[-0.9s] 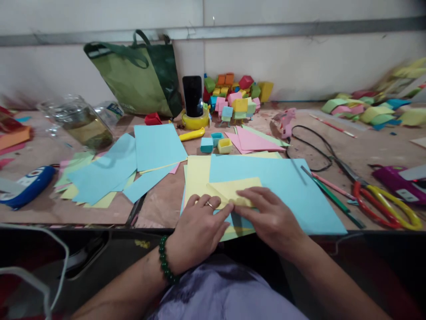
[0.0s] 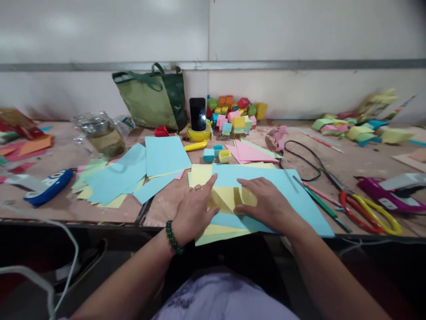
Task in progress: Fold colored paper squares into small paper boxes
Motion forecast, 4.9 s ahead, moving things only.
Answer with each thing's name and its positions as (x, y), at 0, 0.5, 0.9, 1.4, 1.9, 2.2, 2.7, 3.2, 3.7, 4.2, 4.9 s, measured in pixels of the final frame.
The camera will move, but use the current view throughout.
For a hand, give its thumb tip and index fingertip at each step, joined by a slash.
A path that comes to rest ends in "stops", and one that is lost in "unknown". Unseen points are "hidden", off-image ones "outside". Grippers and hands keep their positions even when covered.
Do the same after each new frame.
yellow origami paper square: (230, 199) (234, 214) (236, 206) (231, 195) (234, 196) (227, 191) (227, 216) (222, 201) (221, 203) (224, 196) (233, 211)
left hand: (218, 204)/(217, 173) (208, 218)/(220, 213) (212, 211)/(214, 215) (216, 217)/(229, 211) (219, 213)/(216, 186) (215, 211)/(224, 206) (203, 221)/(218, 216) (204, 210)/(197, 183) (205, 222)/(210, 217) (207, 206)/(214, 193) (205, 221)/(222, 207)
right hand: (237, 204)/(237, 178) (258, 216)/(246, 219) (261, 214)/(250, 200) (254, 210)/(239, 212) (252, 198)/(252, 180) (248, 207)/(245, 187) (258, 221)/(253, 221) (245, 203)/(249, 181) (264, 212)/(245, 213) (253, 207)/(252, 186) (258, 228)/(254, 223)

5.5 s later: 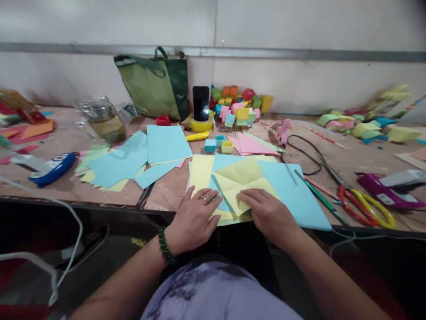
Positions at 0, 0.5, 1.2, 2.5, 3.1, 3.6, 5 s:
yellow origami paper square: (241, 184) (238, 184) (235, 184) (232, 182) (236, 185) (234, 187) (225, 178)
left hand: (218, 214)/(225, 198) (237, 230)/(233, 202) (230, 225)/(228, 204) (235, 224)/(235, 203) (232, 226)/(235, 208) (232, 209)/(227, 190) (221, 224)/(221, 199)
right hand: (255, 204)/(236, 200) (258, 214)/(242, 206) (243, 194)/(250, 199) (236, 202)/(242, 180) (267, 198)/(270, 177) (261, 204)/(253, 204) (232, 192)/(236, 195)

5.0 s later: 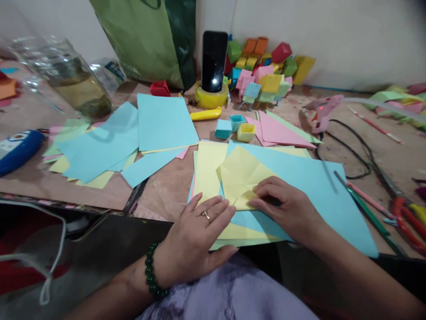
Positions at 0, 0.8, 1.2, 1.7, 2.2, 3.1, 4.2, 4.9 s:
yellow origami paper square: (242, 180) (242, 179) (241, 180) (246, 181) (253, 185) (255, 200) (247, 194) (250, 194)
left hand: (235, 247)/(236, 210) (235, 246)/(237, 214) (238, 249)/(240, 216) (236, 247)/(240, 216) (247, 253)/(244, 217) (242, 251)/(246, 225) (239, 253)/(248, 230) (239, 252)/(247, 232)
right hand: (251, 199)/(255, 203) (249, 195)/(257, 201) (250, 194)/(256, 197) (261, 202)/(267, 173) (279, 196)/(292, 169) (277, 235)/(263, 231) (256, 203)/(265, 208) (256, 211)/(269, 191)

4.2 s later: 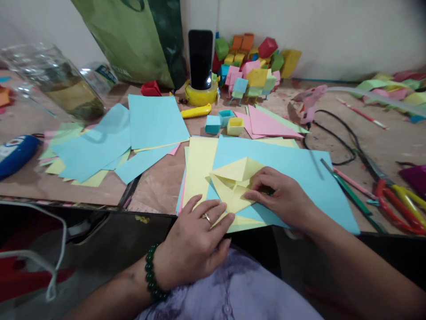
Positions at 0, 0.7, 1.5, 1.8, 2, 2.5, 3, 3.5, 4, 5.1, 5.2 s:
yellow origami paper square: (236, 184) (239, 183) (240, 183) (234, 193) (235, 192) (227, 184) (225, 181) stops
left hand: (229, 238)/(237, 216) (229, 236)/(236, 219) (224, 194)/(217, 191) (241, 224)/(238, 205) (233, 228)/(234, 208) (227, 229)/(222, 203) (224, 233)/(223, 207) (219, 232)/(226, 203) (217, 232)/(227, 209) stops
right hand: (245, 191)/(254, 196) (246, 200)/(258, 180) (274, 193)/(263, 194) (264, 208)/(245, 205) (261, 203)/(250, 206) (240, 202)/(248, 203) (242, 190)/(248, 195) (239, 189)/(245, 192) stops

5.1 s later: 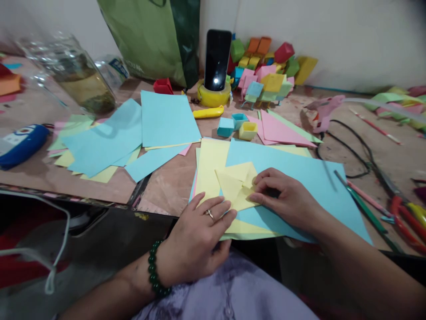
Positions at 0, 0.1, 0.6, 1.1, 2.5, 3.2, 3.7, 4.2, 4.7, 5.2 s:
yellow origami paper square: (238, 185) (238, 185) (237, 185) (243, 185) (247, 197) (245, 193) (249, 190) (246, 186) (244, 191) (261, 158)
left hand: (229, 239)/(238, 213) (229, 238)/(238, 214) (249, 253)/(243, 213) (251, 251)/(245, 210) (244, 220)/(248, 198) (239, 220)/(243, 205) (246, 236)/(250, 210) (261, 226)/(265, 200) (263, 180)/(269, 167) (267, 134)/(251, 140)
right hand: (251, 194)/(255, 198) (250, 195)/(256, 198) (251, 195)/(259, 199) (253, 199)/(266, 165) (260, 222)/(255, 199) (267, 224)/(258, 214) (281, 230)/(270, 222) (272, 231)/(265, 204) (272, 195)/(266, 194) (340, 119)/(299, 132)

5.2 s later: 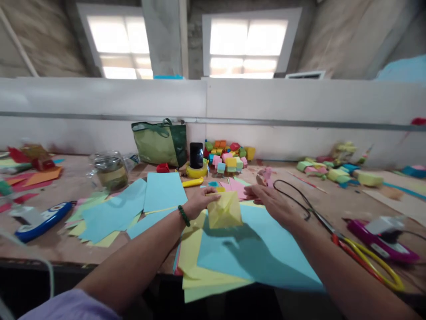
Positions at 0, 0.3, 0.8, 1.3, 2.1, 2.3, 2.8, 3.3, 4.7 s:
yellow origami paper square: (225, 211) (223, 205) (224, 218) (224, 220) (224, 224) (224, 226) (223, 225) (225, 221) (230, 245)
left hand: (223, 195)/(218, 199) (219, 192)/(214, 195) (224, 200)/(222, 209) (225, 197)/(224, 207) (225, 199)/(222, 205) (224, 199)/(220, 206) (227, 199)/(220, 207) (227, 207)/(224, 209) (222, 271)/(224, 257)
right hand: (251, 185)/(242, 192) (227, 190)/(225, 197) (226, 200)/(228, 210) (226, 202)/(228, 211) (223, 203)/(226, 211) (222, 205)/(224, 213) (221, 205)/(226, 212) (226, 198)/(229, 204) (240, 266)/(233, 265)

